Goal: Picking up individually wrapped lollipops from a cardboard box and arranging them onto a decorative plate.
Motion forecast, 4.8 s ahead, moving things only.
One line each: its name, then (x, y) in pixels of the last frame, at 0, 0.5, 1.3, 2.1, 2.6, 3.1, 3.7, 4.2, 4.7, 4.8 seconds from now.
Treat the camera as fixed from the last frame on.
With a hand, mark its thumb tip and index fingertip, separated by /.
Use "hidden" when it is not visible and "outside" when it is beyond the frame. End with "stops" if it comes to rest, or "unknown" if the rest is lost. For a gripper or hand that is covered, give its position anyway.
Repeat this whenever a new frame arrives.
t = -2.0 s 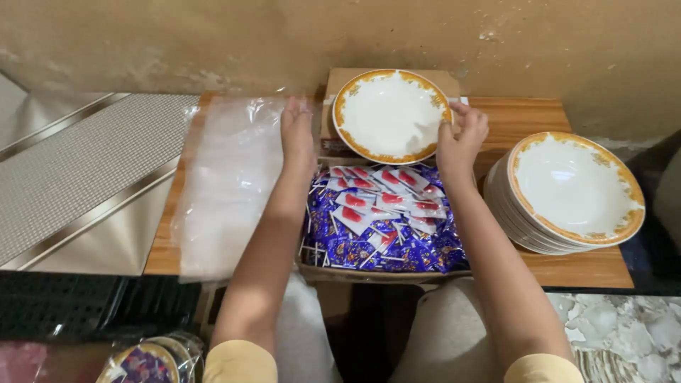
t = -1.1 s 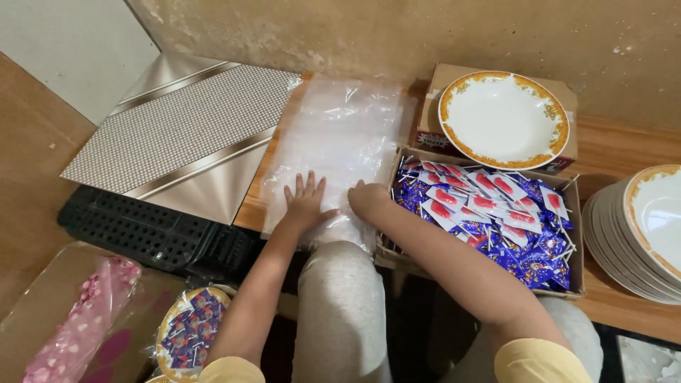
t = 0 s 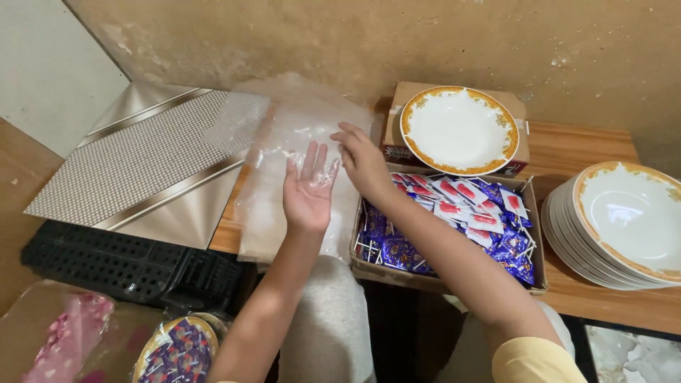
clear plastic bag: (293, 133) (359, 91) (425, 67) (461, 85) (455, 83) (454, 72) (460, 66) (459, 70) (458, 79) (458, 84)
left hand: (290, 165)/(294, 150) (316, 123)/(303, 110) (366, 87)/(370, 77) (427, 115)/(417, 92) (404, 103)/(408, 100) (430, 89)/(433, 85) (409, 82)/(405, 70) (410, 90)/(414, 75) (414, 110)/(413, 95) (412, 118)/(412, 98)
right hand: (343, 148)/(330, 137) (422, 73)/(409, 63) (475, 67)/(481, 71) (512, 104)/(514, 83) (501, 115)/(500, 106) (470, 98)/(471, 88) (512, 84)/(529, 62) (510, 92)/(511, 81) (512, 118)/(510, 111) (514, 124)/(512, 116)

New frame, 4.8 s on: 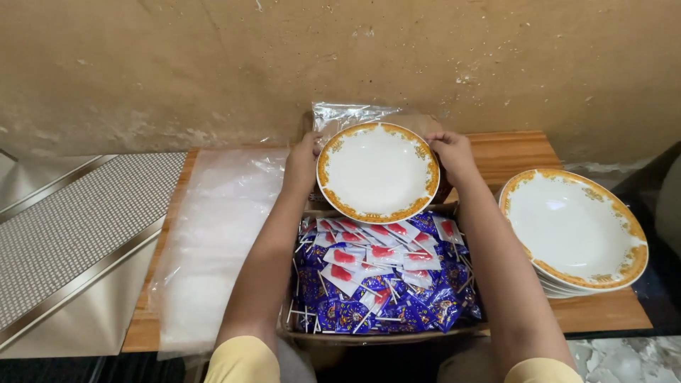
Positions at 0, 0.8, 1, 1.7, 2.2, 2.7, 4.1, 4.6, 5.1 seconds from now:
white plate with orange floral rim: (378, 172) (380, 169) (380, 166) (382, 158) (377, 154) stops
clear plastic bag: (364, 115) (369, 122) (365, 120) (369, 114) (366, 114) (349, 113) stops
purple wrapped lollipop: hidden hidden hidden hidden hidden hidden (384, 169) (383, 145) (373, 146)
left hand: (326, 156)/(322, 136) (318, 179)/(321, 161) (316, 174)/(322, 165) (322, 178)/(312, 157) (313, 169)/(308, 153) (338, 247)/(343, 235) (340, 240)/(343, 239) (346, 249)/(343, 247) (348, 249)/(343, 247)
right hand: (429, 145)/(426, 137) (424, 163)/(439, 146) (423, 163)/(439, 146) (430, 159)/(443, 147) (438, 173)/(447, 158) (421, 250)/(422, 248) (414, 176)/(417, 176) (382, 165)/(394, 167) (386, 169)/(391, 168)

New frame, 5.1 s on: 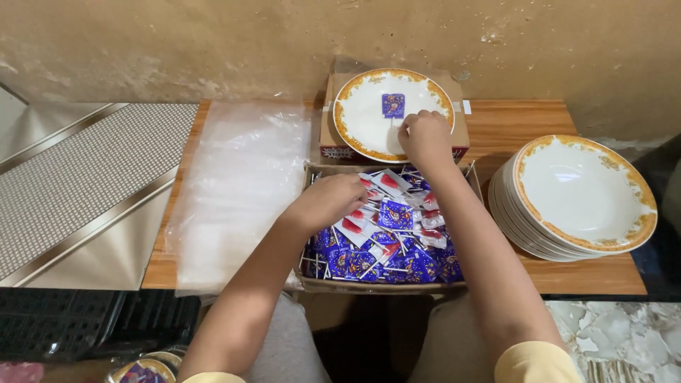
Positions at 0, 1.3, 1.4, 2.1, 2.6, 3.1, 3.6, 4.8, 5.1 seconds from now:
purple wrapped lollipop: hidden (404, 199) (391, 166) (377, 105) (385, 108) stops
purple wrapped lollipop: hidden (414, 150) (439, 126) (436, 138) (417, 143) (422, 122) (418, 110) (409, 103) (409, 103)
left hand: (362, 206)/(357, 204) (365, 194)/(364, 192) (354, 173)/(357, 172) (355, 118)/(355, 121) (375, 124)/(376, 115) (350, 180)/(357, 173) (374, 201)/(374, 197) (348, 172)/(351, 164) (329, 175)/(329, 168)
right hand: (404, 130)/(408, 130) (453, 170)/(450, 167) (469, 160)/(470, 155) (467, 158)/(466, 155) (449, 154)/(449, 155) (442, 139)/(446, 140) (438, 126)/(439, 128) (408, 194)/(405, 191) (413, 187)/(406, 183)

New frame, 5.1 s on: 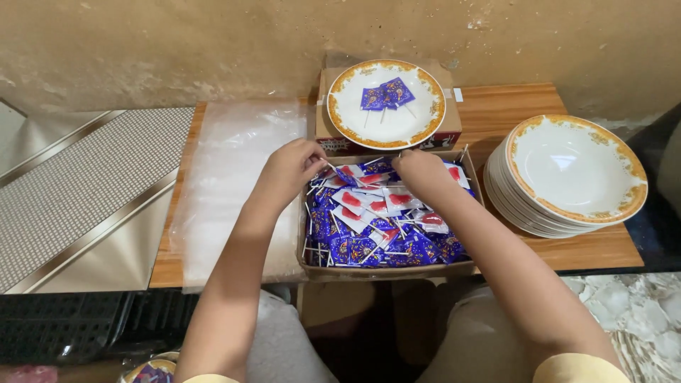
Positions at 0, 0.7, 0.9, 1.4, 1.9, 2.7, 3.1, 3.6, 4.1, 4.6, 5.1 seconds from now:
purple wrapped lollipop: (345, 177) (331, 163) (336, 143) (348, 128) (361, 107) (363, 96) stops
purple wrapped lollipop: hidden hidden hidden hidden (399, 196) (402, 197) (416, 130) (413, 132) (395, 112) (385, 100) (385, 89)
left hand: (323, 163)/(323, 157) (290, 157)/(291, 155) (295, 146)/(295, 145) (314, 137)/(312, 137) (342, 123)/(339, 124) (355, 132)/(353, 141) (352, 185)/(357, 179) (358, 193)/(360, 192) (351, 170)/(353, 163) (313, 189)/(317, 187) (306, 193)/(311, 192)
right hand: (408, 173)/(400, 170) (368, 177)/(372, 170) (364, 186)/(370, 181) (401, 187)/(404, 190) (409, 193)/(415, 193) (418, 188)/(421, 188) (454, 145)/(455, 151) (447, 147)/(450, 153) (422, 126)/(423, 129) (413, 116)/(418, 120) (399, 113)/(405, 113)

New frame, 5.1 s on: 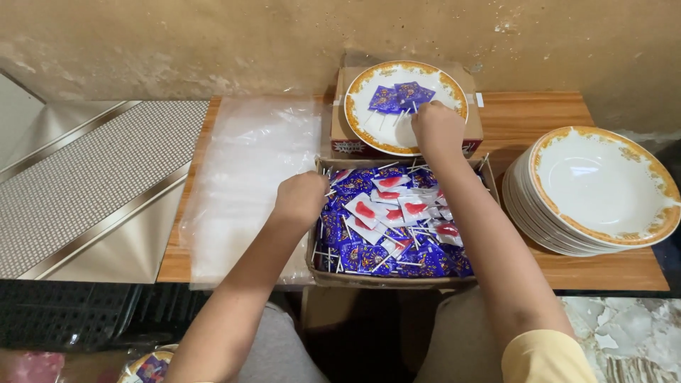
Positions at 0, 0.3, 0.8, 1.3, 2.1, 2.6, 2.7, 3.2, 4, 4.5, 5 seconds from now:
purple wrapped lollipop: hidden hidden hidden hidden (374, 139) (385, 104) (383, 100) stops
purple wrapped lollipop: hidden hidden hidden hidden hidden hidden hidden hidden (434, 194) (421, 145) (442, 112)
left hand: (320, 198)/(325, 196) (319, 197)/(322, 197) (320, 190)/(320, 194) (321, 191)/(322, 193) (337, 156)/(340, 153) (359, 124)/(361, 121) (359, 119)/(359, 115) (365, 124)/(371, 116) (388, 212)/(387, 206) (329, 197)/(337, 192) (318, 205)/(322, 197)
right hand: (419, 118)/(426, 119) (413, 123)/(415, 122) (428, 185)/(426, 184) (422, 205)/(420, 202) (442, 202)/(444, 206) (445, 202)/(448, 206) (445, 203)/(448, 206) (442, 203)/(445, 207) (443, 196)/(445, 197) (452, 164)/(453, 160) (465, 132)/(469, 131)

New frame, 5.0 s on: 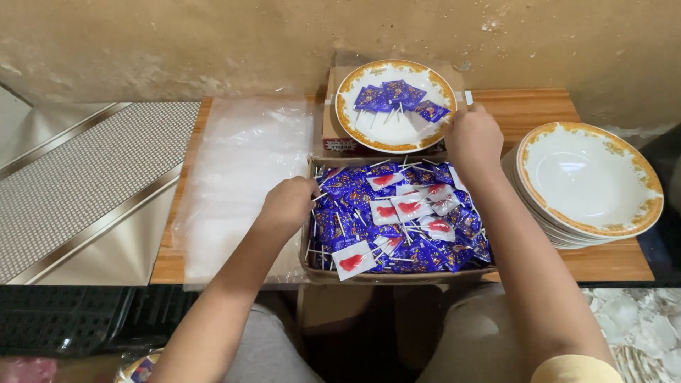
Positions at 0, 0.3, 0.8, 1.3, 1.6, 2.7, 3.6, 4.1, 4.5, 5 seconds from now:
purple wrapped lollipop: (431, 111) (422, 98) (409, 96) stops
purple wrapped lollipop: (339, 184) (338, 184) (338, 183) (346, 178) (356, 162) (382, 132) (372, 89) stops
purple wrapped lollipop: hidden hidden hidden hidden hidden hidden (440, 203) (446, 208) (435, 191) (419, 143)
purple wrapped lollipop: hidden hidden hidden hidden hidden hidden hidden (331, 178) (325, 169) (365, 200)
left hand: (310, 204)/(315, 197) (308, 206)/(310, 203) (306, 205)/(307, 205) (310, 200)/(310, 203) (322, 185)/(321, 184) (353, 145)/(353, 145) (351, 127)/(352, 123) (314, 181)/(312, 178) (293, 173)/(295, 174) (331, 203)/(334, 202)
right hand: (454, 130)/(458, 129) (443, 121)/(447, 122) (423, 117)/(422, 111) (415, 192)/(408, 195) (437, 205)/(435, 205) (444, 219)/(453, 220) (455, 216)/(456, 215) (464, 202)/(464, 202) (463, 182)/(461, 176) (455, 151)/(452, 146)

